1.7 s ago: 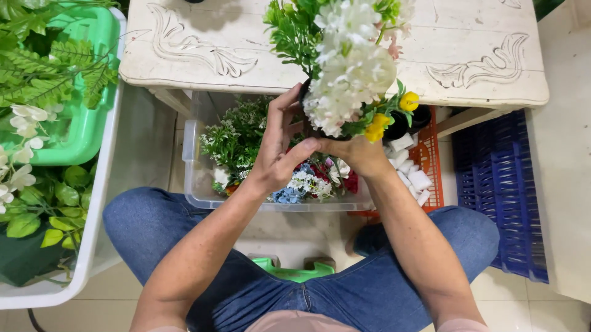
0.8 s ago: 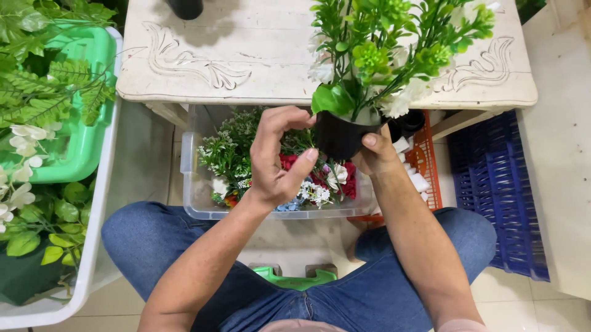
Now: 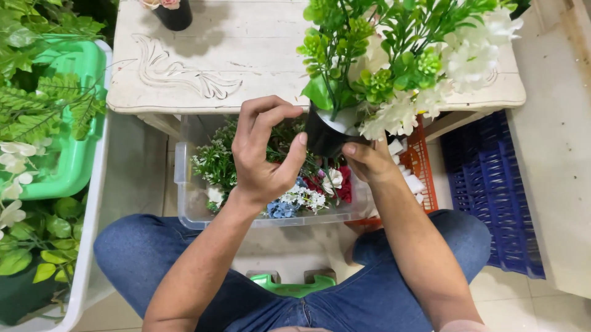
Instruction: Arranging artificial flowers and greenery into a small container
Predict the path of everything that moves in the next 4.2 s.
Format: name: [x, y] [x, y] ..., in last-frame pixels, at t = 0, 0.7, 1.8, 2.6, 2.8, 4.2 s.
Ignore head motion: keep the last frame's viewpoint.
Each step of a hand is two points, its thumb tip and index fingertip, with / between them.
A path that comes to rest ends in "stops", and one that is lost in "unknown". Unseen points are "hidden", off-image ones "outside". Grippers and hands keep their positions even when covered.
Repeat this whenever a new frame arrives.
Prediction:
black pot with white and yellow artificial flower arrangement: [374, 74] [342, 80] [344, 70] [292, 67] [299, 69] [335, 68]
left hand: [301, 130]/[301, 109] [330, 153]/[288, 82] [325, 146]/[305, 95] [308, 135]/[296, 107] [313, 142]/[304, 111] [302, 132]/[281, 92]
right hand: [341, 147]/[336, 116] [305, 147]/[336, 102] [310, 142]/[338, 92] [358, 109]/[372, 72] [351, 108]/[358, 87] [321, 135]/[337, 107]

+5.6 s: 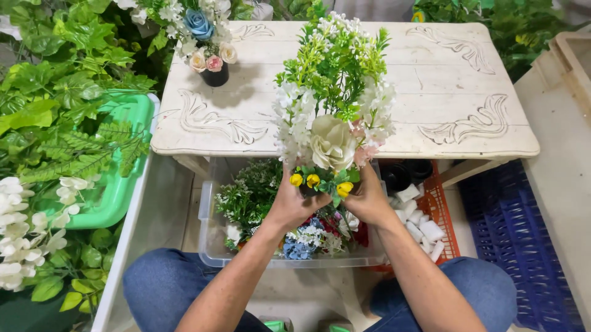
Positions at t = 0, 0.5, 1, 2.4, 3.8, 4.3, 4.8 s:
left hand: [336, 196]/[318, 154] [331, 194]/[315, 155] [332, 196]/[315, 157] [315, 193]/[310, 159] [311, 194]/[303, 161] [317, 194]/[310, 162] [321, 193]/[316, 161]
right hand: [337, 191]/[347, 154] [338, 196]/[344, 156] [332, 198]/[336, 161] [342, 197]/[341, 167] [349, 183]/[349, 194] [365, 168]/[368, 151] [356, 161]/[359, 151]

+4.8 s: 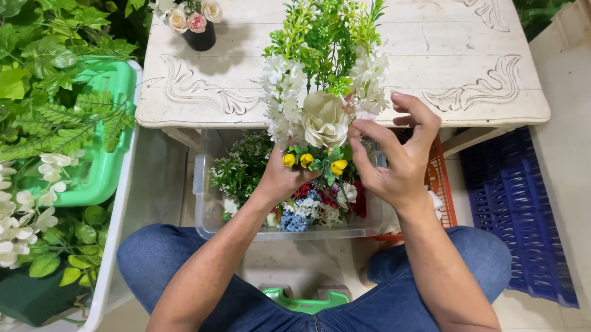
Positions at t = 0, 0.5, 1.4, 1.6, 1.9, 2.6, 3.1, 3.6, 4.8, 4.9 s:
black pot with white and yellow artificial flower arrangement: [324, 94] [307, 90] [312, 90] [311, 89] [312, 89] [298, 86] [296, 86] [318, 95] [368, 98] [365, 99]
left hand: [317, 169]/[311, 135] [323, 159]/[319, 134] [325, 159]/[309, 121] [325, 160]/[312, 125] [323, 159]/[315, 125] [311, 158]/[307, 129] [309, 153]/[308, 126] [303, 165]/[301, 133] [314, 174]/[313, 139] [313, 170]/[311, 135]
right hand: [354, 134]/[357, 123] [344, 147]/[350, 147] [332, 169]/[341, 143] [330, 168]/[337, 147] [331, 169]/[336, 147] [355, 144]/[361, 129] [346, 143]/[343, 145] [316, 179]/[326, 121] [346, 175]/[339, 145] [338, 172]/[336, 145]

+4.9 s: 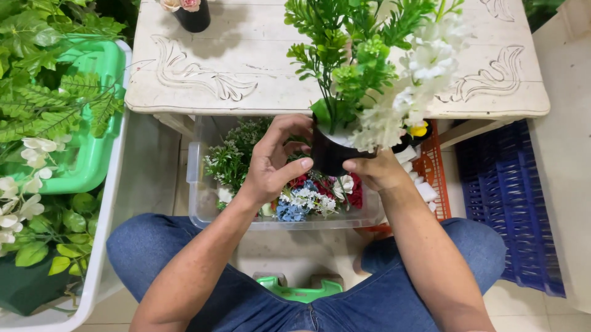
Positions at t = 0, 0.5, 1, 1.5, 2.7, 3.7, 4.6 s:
black pot with white and yellow artificial flower arrangement: [368, 85] [333, 82] [318, 88] [343, 80] [371, 69] [335, 78] [303, 80]
left hand: [312, 159]/[310, 122] [318, 163]/[303, 109] [319, 166]/[311, 131] [326, 164]/[305, 110] [299, 142]/[300, 132] [308, 168]/[294, 103] [317, 157]/[301, 152]
right hand: [338, 162]/[336, 133] [310, 161]/[315, 134] [325, 178]/[331, 142] [305, 158]/[314, 134] [331, 142]/[334, 126] [289, 167]/[311, 132] [298, 165]/[337, 123]

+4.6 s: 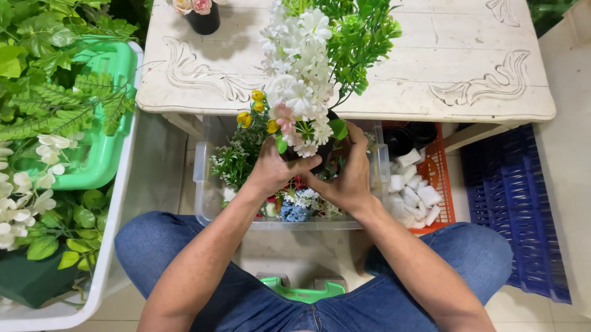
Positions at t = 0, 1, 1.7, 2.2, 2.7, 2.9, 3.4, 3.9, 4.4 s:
black pot with white and yellow artificial flower arrangement: [312, 81] [336, 83] [341, 83] [344, 84] [344, 76] [344, 76] [336, 80] [338, 77] [333, 78]
left hand: [325, 157]/[309, 151] [319, 154]/[288, 117] [323, 157]/[292, 111] [323, 156]/[296, 106] [317, 156]/[305, 111] [320, 154]/[305, 111] [317, 160]/[308, 126] stops
right hand: [305, 164]/[345, 123] [324, 159]/[325, 140] [318, 159]/[325, 130] [321, 162]/[327, 131] [321, 165]/[326, 132] [321, 165]/[326, 131] [321, 166]/[324, 132] [324, 166]/[330, 131] [348, 168]/[354, 132]

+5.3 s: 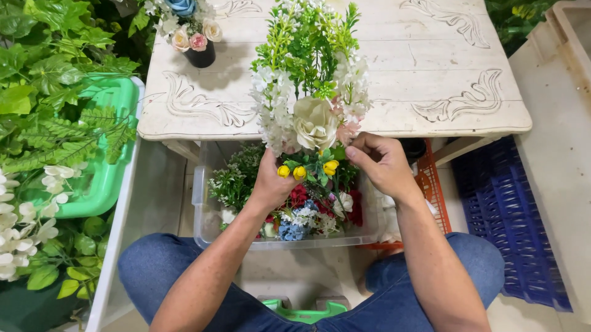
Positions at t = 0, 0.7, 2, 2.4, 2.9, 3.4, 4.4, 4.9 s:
black pot with white and yellow artificial flower arrangement: [311, 97] [307, 97] [309, 101] [308, 101] [316, 103] [331, 99] [317, 105] [313, 107]
left hand: [305, 171]/[294, 148] [306, 169]/[293, 145] [305, 171]/[290, 143] [302, 172]/[288, 144] [314, 175]/[296, 142] [304, 162]/[264, 126] [293, 157]/[298, 143] [297, 155]/[306, 139]
right hand: [347, 148]/[347, 155] [341, 149]/[338, 156] [341, 167]/[341, 152] [358, 143]/[357, 137] [310, 184]/[317, 150] [318, 176]/[324, 140] [308, 180]/[314, 148] [309, 182]/[315, 148]

